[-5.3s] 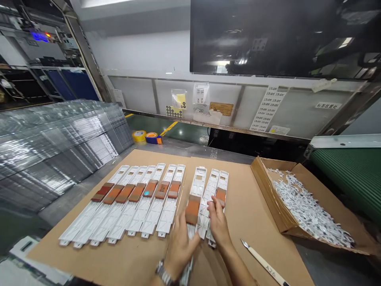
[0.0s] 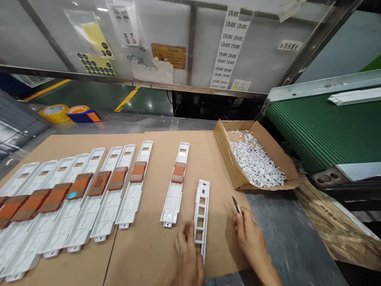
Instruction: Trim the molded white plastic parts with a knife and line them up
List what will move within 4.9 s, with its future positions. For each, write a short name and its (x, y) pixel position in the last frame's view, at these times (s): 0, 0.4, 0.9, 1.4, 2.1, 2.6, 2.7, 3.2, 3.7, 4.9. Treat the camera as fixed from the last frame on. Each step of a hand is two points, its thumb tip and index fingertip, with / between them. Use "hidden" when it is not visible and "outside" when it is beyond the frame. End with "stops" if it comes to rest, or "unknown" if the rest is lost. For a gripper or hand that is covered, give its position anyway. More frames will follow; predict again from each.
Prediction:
craft knife with cream handle: (243, 220) (225, 210) (220, 203) (217, 199) (218, 199) (218, 197) (219, 194) (220, 187) (213, 179) (219, 199)
left hand: (192, 252)/(192, 223) (206, 230)/(206, 207) (210, 235)/(206, 217) (210, 231)/(206, 217) (209, 232)/(206, 217) (208, 231)/(206, 217) (207, 231)/(206, 217) (207, 230)/(206, 218) (205, 224)/(205, 216) (205, 229)/(206, 217)
right hand: (239, 216)/(235, 213) (223, 210)/(219, 199) (213, 201)/(211, 199) (210, 197)/(208, 197) (210, 196)/(209, 197) (210, 195)/(211, 199) (209, 193)/(211, 197) (209, 191)/(213, 193) (210, 186)/(211, 189) (211, 196)/(213, 200)

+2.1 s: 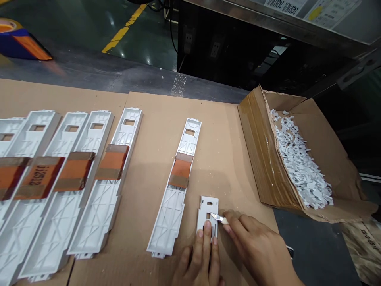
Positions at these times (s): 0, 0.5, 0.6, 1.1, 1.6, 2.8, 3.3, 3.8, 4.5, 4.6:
craft knife with cream handle: (245, 230) (246, 228) (248, 224) (247, 205) (235, 188) (245, 227) (243, 230) (243, 228) (246, 235) (245, 234)
left hand: (221, 267)/(216, 239) (218, 265)/(216, 238) (216, 263)/(216, 239) (217, 260)/(217, 240) (215, 252)/(216, 239) (216, 263)/(216, 239) (217, 263)/(216, 240) (215, 263)/(216, 241) (216, 263)/(216, 240) (218, 265)/(216, 239)
right hand: (232, 223)/(225, 215) (231, 222)/(228, 217) (231, 219)/(228, 214) (226, 205)/(231, 208) (228, 197)/(230, 202) (232, 219)/(229, 217) (230, 223)/(225, 217) stops

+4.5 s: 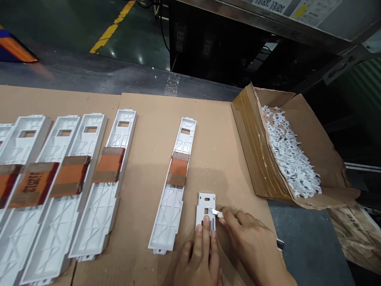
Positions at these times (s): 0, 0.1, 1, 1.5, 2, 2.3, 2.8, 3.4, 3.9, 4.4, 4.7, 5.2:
white slotted plastic strip: (205, 241) (205, 241) (205, 245) (208, 269) (205, 255) (200, 247) (204, 245) stops
craft knife with cream handle: (242, 226) (241, 225) (243, 229) (247, 239) (251, 251) (254, 258) (244, 238) (242, 235) (246, 236) (248, 232) (248, 230) (249, 218)
left hand: (215, 255)/(215, 233) (217, 256)/(215, 232) (223, 262)/(216, 232) (224, 278)/(225, 265) outside/(215, 254) (214, 285)/(208, 257) (209, 264)/(207, 259) (207, 261)/(206, 259) stops

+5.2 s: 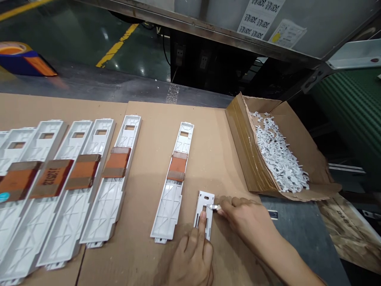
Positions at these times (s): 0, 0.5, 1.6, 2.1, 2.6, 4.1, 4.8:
craft knife with cream handle: (242, 211) (235, 192) (239, 212) (239, 212) (239, 203) (236, 220) (237, 222)
right hand: (225, 208)/(226, 206) (222, 198)/(226, 201) (224, 210)/(226, 210) (223, 210)/(223, 208) (223, 206)/(224, 204) (222, 212)/(219, 212) (222, 214)/(221, 214)

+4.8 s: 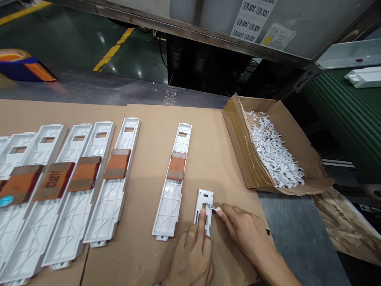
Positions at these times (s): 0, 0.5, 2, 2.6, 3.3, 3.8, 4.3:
craft knife with cream handle: (235, 218) (234, 217) (236, 218) (237, 218) (241, 220) (238, 200) (228, 182)
right hand: (221, 211)/(220, 211) (221, 210)/(221, 213) (221, 209)/(223, 215) (221, 211)/(223, 214) (222, 209)/(227, 215) (220, 201)/(224, 202) (215, 193)/(223, 192)

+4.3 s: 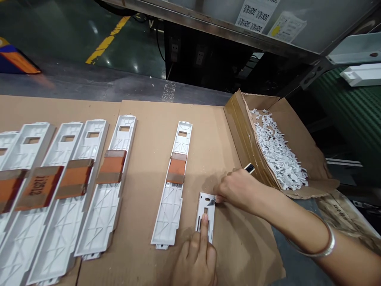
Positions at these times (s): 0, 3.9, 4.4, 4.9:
craft knife with cream handle: (231, 185) hidden hidden (249, 223)
right hand: (218, 197)/(225, 196) outside unknown

